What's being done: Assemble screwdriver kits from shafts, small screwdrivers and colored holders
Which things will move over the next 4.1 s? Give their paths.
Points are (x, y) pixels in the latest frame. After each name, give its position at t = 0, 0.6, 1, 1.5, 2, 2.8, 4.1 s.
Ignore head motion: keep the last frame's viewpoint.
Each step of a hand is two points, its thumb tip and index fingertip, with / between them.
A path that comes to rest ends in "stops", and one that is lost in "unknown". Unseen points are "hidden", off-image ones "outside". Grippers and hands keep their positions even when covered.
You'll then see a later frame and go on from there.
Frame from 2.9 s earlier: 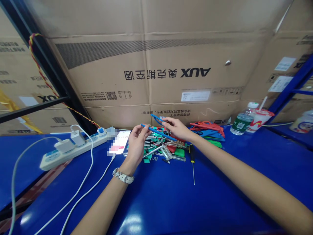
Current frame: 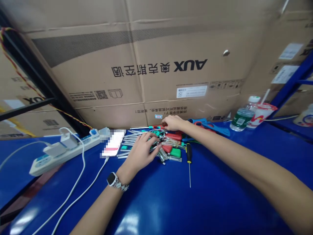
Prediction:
black and yellow screwdriver: (189, 161) (189, 161) (189, 161) (189, 161) (190, 158) (191, 153) (179, 153)
red lighter body with metal shaft: (159, 127) (160, 119) (164, 149) (164, 182) (166, 178) (167, 175) (165, 178)
green plastic collar: (151, 127) (150, 119) hidden hidden hidden hidden hidden
left hand: (160, 145)/(160, 143) (160, 145)/(160, 142) (165, 156)/(163, 140) (158, 176)/(163, 170) (161, 183)/(163, 172) (178, 178)/(175, 170) (175, 179)/(172, 173)
right hand: (166, 127)/(163, 126) (164, 122)/(162, 120) (167, 149)/(162, 146) (171, 179)/(165, 172) (177, 177)/(172, 166) (186, 151)/(192, 159) (167, 160)/(178, 156)

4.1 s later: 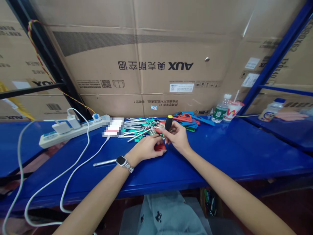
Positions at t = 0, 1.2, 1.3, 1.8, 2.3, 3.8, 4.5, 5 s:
red lighter body with metal shaft: (156, 148) (151, 151) stops
left hand: (164, 151)/(162, 147) (170, 120)/(170, 118) (172, 121)/(166, 117) (170, 123)/(168, 122) (168, 121)/(166, 119) (169, 120)/(169, 120) (171, 122)/(166, 116) (169, 121)/(167, 116)
right hand: (158, 130)/(166, 131) (160, 134)/(158, 133) (158, 133)/(160, 132) (158, 134)/(160, 135) (160, 134)/(161, 134) (160, 133)/(160, 132) (159, 133)/(163, 132) (160, 132)/(163, 134)

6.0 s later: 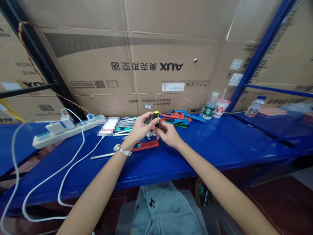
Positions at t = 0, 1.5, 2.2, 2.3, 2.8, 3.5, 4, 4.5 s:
black and yellow screwdriver: (156, 121) (155, 120) (171, 138) (170, 139) (169, 137) (165, 146) stops
red lighter body with metal shaft: (145, 146) (145, 146) (148, 145) (148, 146) (147, 145) (144, 136) (154, 144) (154, 144)
green plastic collar: hidden hidden hidden hidden hidden (133, 152) (158, 162) (158, 162)
left hand: (160, 119)/(159, 117) (160, 119)/(155, 115) (158, 140)/(157, 142) (157, 140)/(156, 142) (155, 139)/(155, 141) (153, 117)/(152, 121) (149, 126)/(147, 131) (149, 124)/(147, 131)
right hand: (151, 129)/(154, 130) (152, 126)/(155, 126) (168, 137)/(173, 142) (168, 137)/(172, 142) (164, 134)/(169, 136) (152, 116)/(151, 123) (148, 121)/(150, 126) (147, 122)/(152, 125)

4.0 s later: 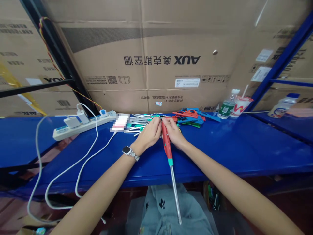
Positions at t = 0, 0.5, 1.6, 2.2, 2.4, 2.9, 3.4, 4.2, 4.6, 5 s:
red lighter body with metal shaft: (167, 142) (167, 143) (168, 143) (167, 143) (167, 144) (168, 143) (167, 143) (173, 127) (170, 120) (170, 141)
green plastic collar: (171, 162) (170, 162) (171, 163) (171, 163) (172, 164) (172, 163) (171, 163) (166, 139) (156, 120) (156, 127)
left hand: (161, 124)/(160, 129) (161, 121)/(159, 129) (163, 124)/(161, 129) (162, 124)/(160, 130) (162, 123)/(159, 129) (162, 124)/(160, 129) (162, 123)/(160, 129) (152, 129)/(155, 128) (158, 119)/(159, 121) (159, 117)/(152, 131)
right hand: (161, 118)/(163, 123) (160, 119)/(164, 123) (162, 118)/(163, 123) (161, 119)/(162, 123) (161, 118)/(162, 121) (162, 118)/(162, 122) (162, 118)/(162, 122) (181, 109)/(178, 115) (178, 115)/(179, 117) (157, 130)/(156, 134)

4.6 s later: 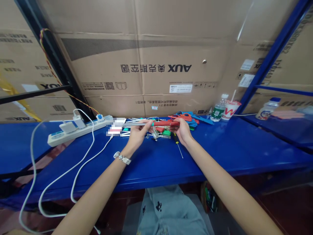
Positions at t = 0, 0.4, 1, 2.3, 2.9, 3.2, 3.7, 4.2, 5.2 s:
red lighter body with metal shaft: (165, 123) (165, 144) (165, 149) (169, 150) (168, 153) (168, 152) (171, 150) (171, 127) (162, 140)
green plastic collar: (152, 123) (151, 130) (153, 132) (149, 122) (141, 114) (144, 115) (133, 107) (140, 122) hidden
left hand: (154, 123)/(154, 125) (154, 121)/(149, 134) (151, 119)/(149, 126) (150, 117)/(149, 123) (143, 110)/(141, 112) (144, 112)/(144, 113) (131, 100)/(136, 109) (143, 125)/(145, 121) (156, 123)/(155, 125)
right hand: (173, 119)/(174, 121) (153, 133)/(152, 137) (151, 133)/(152, 138) (153, 128)/(154, 136) (153, 128)/(155, 137) (153, 129)/(156, 137) (156, 127)/(158, 136) (156, 110)/(158, 116) (154, 133)/(152, 122)

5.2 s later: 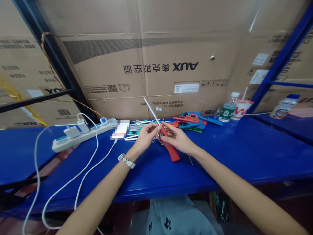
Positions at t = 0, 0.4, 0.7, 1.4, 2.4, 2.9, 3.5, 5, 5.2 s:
red lighter body with metal shaft: (169, 145) (167, 134) (165, 132) (164, 120) (161, 115) (160, 116) (160, 114) (188, 113) (190, 115)
red plastic handle shell: hidden hidden hidden hidden (162, 119) (161, 120) (160, 119) (189, 115) (188, 116)
left hand: (162, 127)/(161, 128) (159, 125)/(159, 123) (160, 127)/(159, 123) (157, 116)/(156, 117) (150, 113)/(149, 114) (149, 113)/(148, 114) (149, 112)/(147, 113) (185, 115)/(185, 112) (181, 116)/(183, 115)
right hand: (160, 137)/(157, 125) (161, 136)/(162, 130) (160, 136)/(164, 130) (163, 117)/(161, 121) (162, 118)/(154, 113) (162, 120)/(154, 114) (163, 118)/(155, 111) (191, 114)/(186, 108) (191, 120)/(184, 112)

